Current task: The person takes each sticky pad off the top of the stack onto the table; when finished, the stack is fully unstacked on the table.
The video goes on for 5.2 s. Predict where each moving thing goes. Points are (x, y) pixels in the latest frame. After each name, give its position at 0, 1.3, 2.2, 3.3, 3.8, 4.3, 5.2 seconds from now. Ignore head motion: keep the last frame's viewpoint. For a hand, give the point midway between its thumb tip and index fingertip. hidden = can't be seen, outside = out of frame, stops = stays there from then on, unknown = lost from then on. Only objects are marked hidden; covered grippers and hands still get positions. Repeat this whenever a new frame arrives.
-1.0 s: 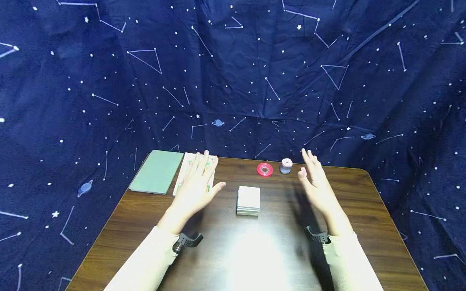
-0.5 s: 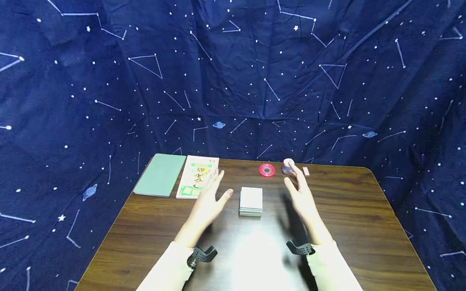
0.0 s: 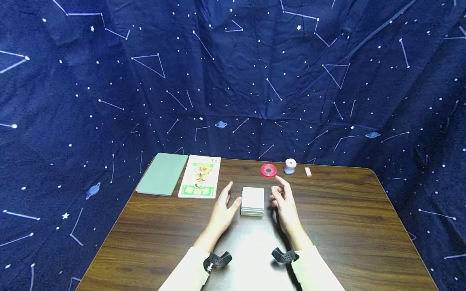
pale square sticky pad: (253, 198) (253, 197) (262, 194) (283, 187) stops
left hand: (227, 189) (239, 197) stops
right hand: (265, 182) (251, 194) (259, 190) (280, 182) (276, 185) (277, 186) (273, 182)

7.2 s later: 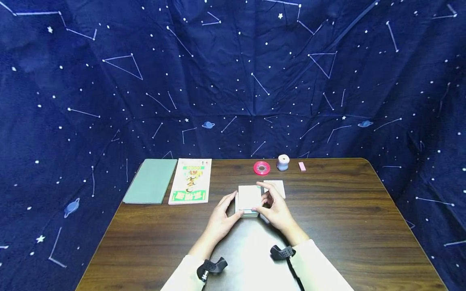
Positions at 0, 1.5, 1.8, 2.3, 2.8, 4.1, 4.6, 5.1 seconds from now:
pale green sticky pad: (250, 197) (275, 189) (291, 186) (299, 186) stops
right hand: (246, 195) (272, 182) (288, 179) (297, 179) (296, 181) (291, 177) (258, 186) (245, 194)

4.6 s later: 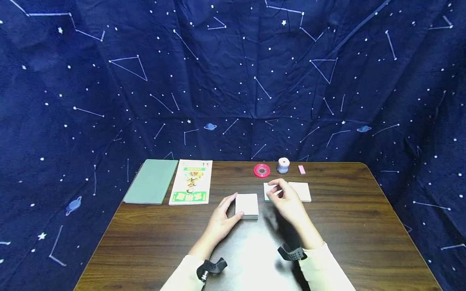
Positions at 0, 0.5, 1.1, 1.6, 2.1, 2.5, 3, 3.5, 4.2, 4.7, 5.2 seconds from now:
pale blue sticky pad: (247, 205) (247, 205) (246, 204) (246, 204) (247, 204) (245, 205) (260, 197) (296, 192) (327, 189) (327, 193) (327, 194)
right hand: (259, 188) (246, 196) (244, 200) (243, 201) (244, 201) (243, 200) (260, 193) (296, 187) (325, 184) (320, 189) (320, 191)

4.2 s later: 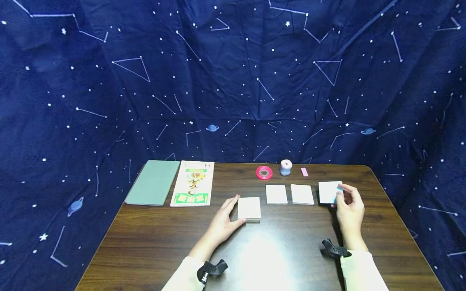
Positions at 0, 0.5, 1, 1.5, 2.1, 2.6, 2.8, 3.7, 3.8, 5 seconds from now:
right hand: (328, 187) (324, 192) (323, 194) (327, 192) (302, 186) (265, 194) (258, 197) (249, 204) stops

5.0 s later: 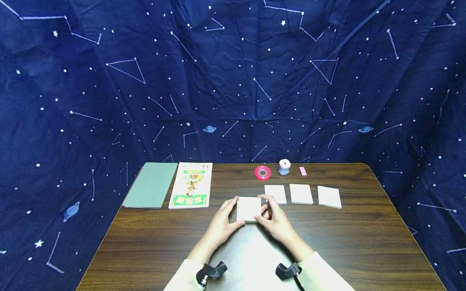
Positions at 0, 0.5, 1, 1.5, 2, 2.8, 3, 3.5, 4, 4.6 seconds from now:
pale green sticky pad: (250, 209) (255, 211) (269, 216) (278, 223) (281, 221) stops
right hand: (248, 205) (254, 205) (266, 206) (267, 212) (271, 213) (273, 211) (273, 210) (267, 199) (252, 201) (243, 205)

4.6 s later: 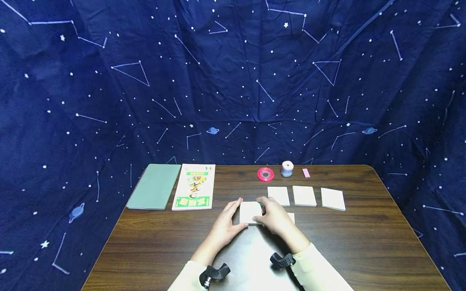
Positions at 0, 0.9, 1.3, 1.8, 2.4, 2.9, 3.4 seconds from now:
pale green sticky pad: (250, 212) (251, 212) (251, 212) (251, 211) (268, 206) (297, 212) (313, 218)
right hand: (246, 207) (246, 207) (246, 207) (245, 203) (263, 198) (294, 201) (308, 206)

